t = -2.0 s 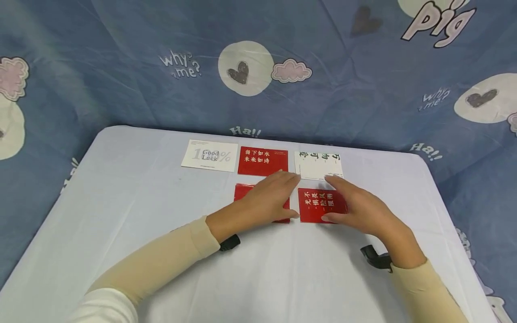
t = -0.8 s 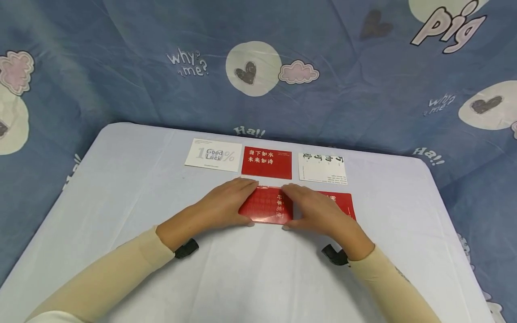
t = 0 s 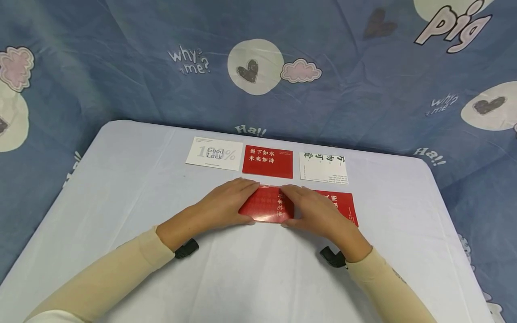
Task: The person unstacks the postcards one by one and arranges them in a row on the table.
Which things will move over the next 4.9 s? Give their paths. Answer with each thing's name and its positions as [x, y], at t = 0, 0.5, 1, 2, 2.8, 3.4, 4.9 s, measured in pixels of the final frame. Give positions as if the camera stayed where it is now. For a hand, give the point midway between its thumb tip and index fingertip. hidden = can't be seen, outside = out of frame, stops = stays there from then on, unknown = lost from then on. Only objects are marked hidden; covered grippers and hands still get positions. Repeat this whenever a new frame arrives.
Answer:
red postcard with faint pattern and one line of text: [267, 204] [266, 202] [258, 198] [223, 190] [202, 189] stops
left hand: [249, 204] [248, 202] [239, 198] [206, 188] [186, 188] [187, 187] [208, 185]

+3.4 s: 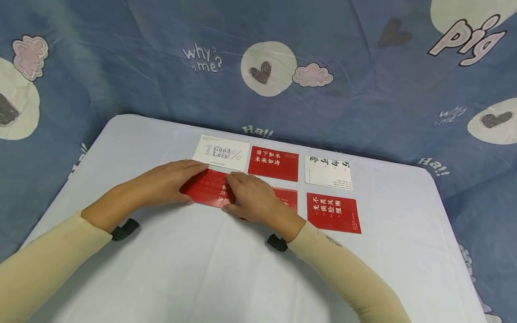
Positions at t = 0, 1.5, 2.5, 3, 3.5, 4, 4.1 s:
left hand: [193, 185] [215, 184] [253, 206] [253, 207] unknown
right hand: [219, 193] [244, 191] [277, 210] stops

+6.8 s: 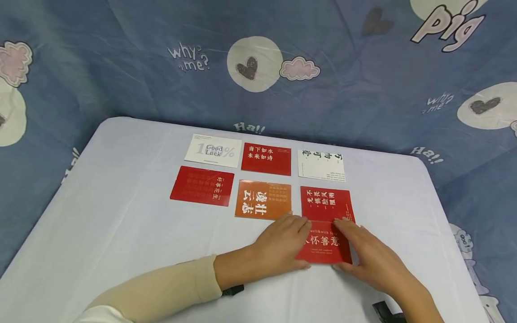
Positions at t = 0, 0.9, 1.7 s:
left hand: [301, 244] [309, 250] [309, 253]
right hand: [325, 244] [332, 250] [333, 250]

